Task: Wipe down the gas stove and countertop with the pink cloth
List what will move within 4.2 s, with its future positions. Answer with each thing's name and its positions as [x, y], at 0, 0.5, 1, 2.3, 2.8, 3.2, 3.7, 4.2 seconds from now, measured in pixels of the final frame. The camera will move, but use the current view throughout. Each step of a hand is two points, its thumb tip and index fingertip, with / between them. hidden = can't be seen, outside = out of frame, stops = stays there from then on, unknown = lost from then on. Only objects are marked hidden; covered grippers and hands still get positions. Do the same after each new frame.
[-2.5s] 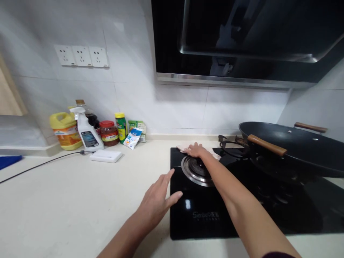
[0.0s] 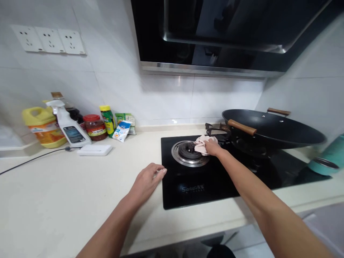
pink cloth: [204, 145] [199, 176] [176, 203] [221, 153] [225, 193] [271, 198] [280, 184] [190, 217]
left hand: [165, 170]/[165, 172] [165, 169]/[166, 172] [163, 167]/[163, 169] [171, 177]/[170, 176] [171, 176]/[169, 176] [171, 177]/[170, 176] [172, 177]/[171, 178] [171, 184]/[169, 176]
right hand: [204, 147]/[203, 143] [196, 175]/[200, 168] [161, 205]/[166, 190] [211, 148]/[217, 146] [219, 186]/[216, 180] [266, 186]/[264, 182] [276, 174]/[278, 175] [174, 215]/[175, 190]

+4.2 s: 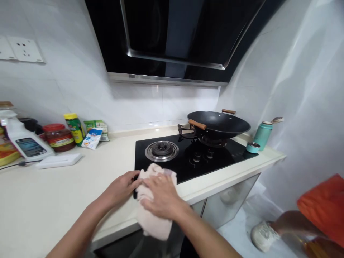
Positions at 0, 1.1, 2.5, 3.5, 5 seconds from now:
pink cloth: [156, 201] [227, 177] [150, 186] [210, 186] [212, 181]
left hand: [140, 179]/[140, 174] [113, 206]/[112, 202] [105, 206]/[109, 203] [102, 203]/[108, 200] [112, 201]/[112, 200]
right hand: [141, 203]/[144, 183] [231, 191]/[224, 174] [140, 198]/[144, 178] [211, 196]/[209, 185] [216, 195]/[211, 182]

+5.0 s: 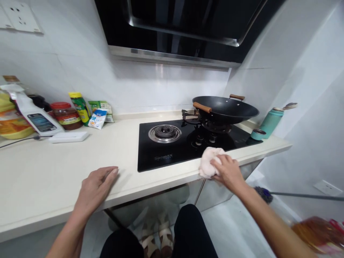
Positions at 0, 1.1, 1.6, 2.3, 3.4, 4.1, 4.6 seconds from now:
pink cloth: [211, 162] [141, 170] [149, 169] [147, 170] [117, 157] [88, 138] [97, 144]
left hand: [117, 171]/[117, 171] [122, 170]/[127, 163] [146, 164]/[143, 155] [131, 162]/[136, 160] [67, 116]/[80, 114] outside unknown
right hand: [214, 174]/[210, 163] [157, 156]/[153, 144] [166, 151]/[162, 148] [161, 154]/[160, 156] [151, 148]/[147, 147] [138, 72]/[145, 81] [130, 65]/[136, 71]

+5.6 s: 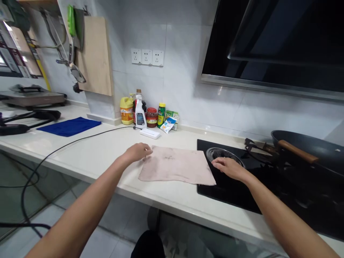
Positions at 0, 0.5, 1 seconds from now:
pink cloth: [176, 166] [175, 166] [196, 132]
left hand: [152, 152]/[151, 154] [151, 161]/[153, 160] [131, 159]/[134, 160]
right hand: [213, 164]/[212, 166] [194, 157]/[194, 156] [185, 107]/[187, 107]

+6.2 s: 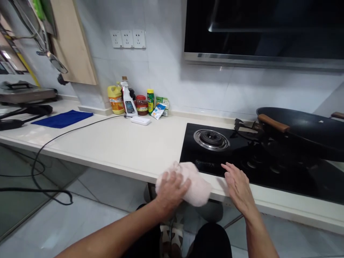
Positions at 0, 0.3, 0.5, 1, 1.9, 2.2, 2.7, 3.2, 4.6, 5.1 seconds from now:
pink cloth: [187, 183] [232, 193] [236, 194] [184, 179] [166, 171] [223, 184] [292, 201] [229, 181] [231, 154] [211, 146]
left hand: [185, 192]/[189, 180] [240, 201]/[243, 191] [243, 201]/[247, 194] [183, 187]/[186, 182] [164, 181]/[167, 174] [225, 194]/[229, 186] [292, 224]/[303, 207] [234, 186]/[233, 164] [186, 147]/[188, 145] [187, 149]/[190, 147]
right hand: [227, 174]/[220, 166] [253, 175]/[241, 165] [257, 187]/[256, 178] [175, 188]/[177, 174] [164, 183]/[159, 170] [228, 203]/[227, 183] [307, 220]/[303, 199] [227, 170]/[223, 158] [226, 144]/[227, 143] unknown

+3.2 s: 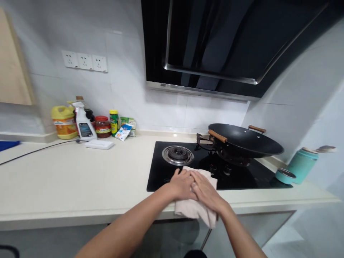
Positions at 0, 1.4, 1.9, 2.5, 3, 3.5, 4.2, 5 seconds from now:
pink cloth: [197, 196] [198, 168] [180, 163] [160, 158] [186, 169] [190, 152] [163, 158] [148, 157]
left hand: [201, 199]/[198, 178] [155, 169]/[157, 167] [156, 171]/[158, 169] [141, 151]/[142, 150] [143, 154]/[145, 156] [145, 152]/[147, 155] [143, 152]/[145, 155] [148, 156]/[151, 159]
right hand: [193, 185]/[190, 173] [192, 159]/[193, 158] unknown

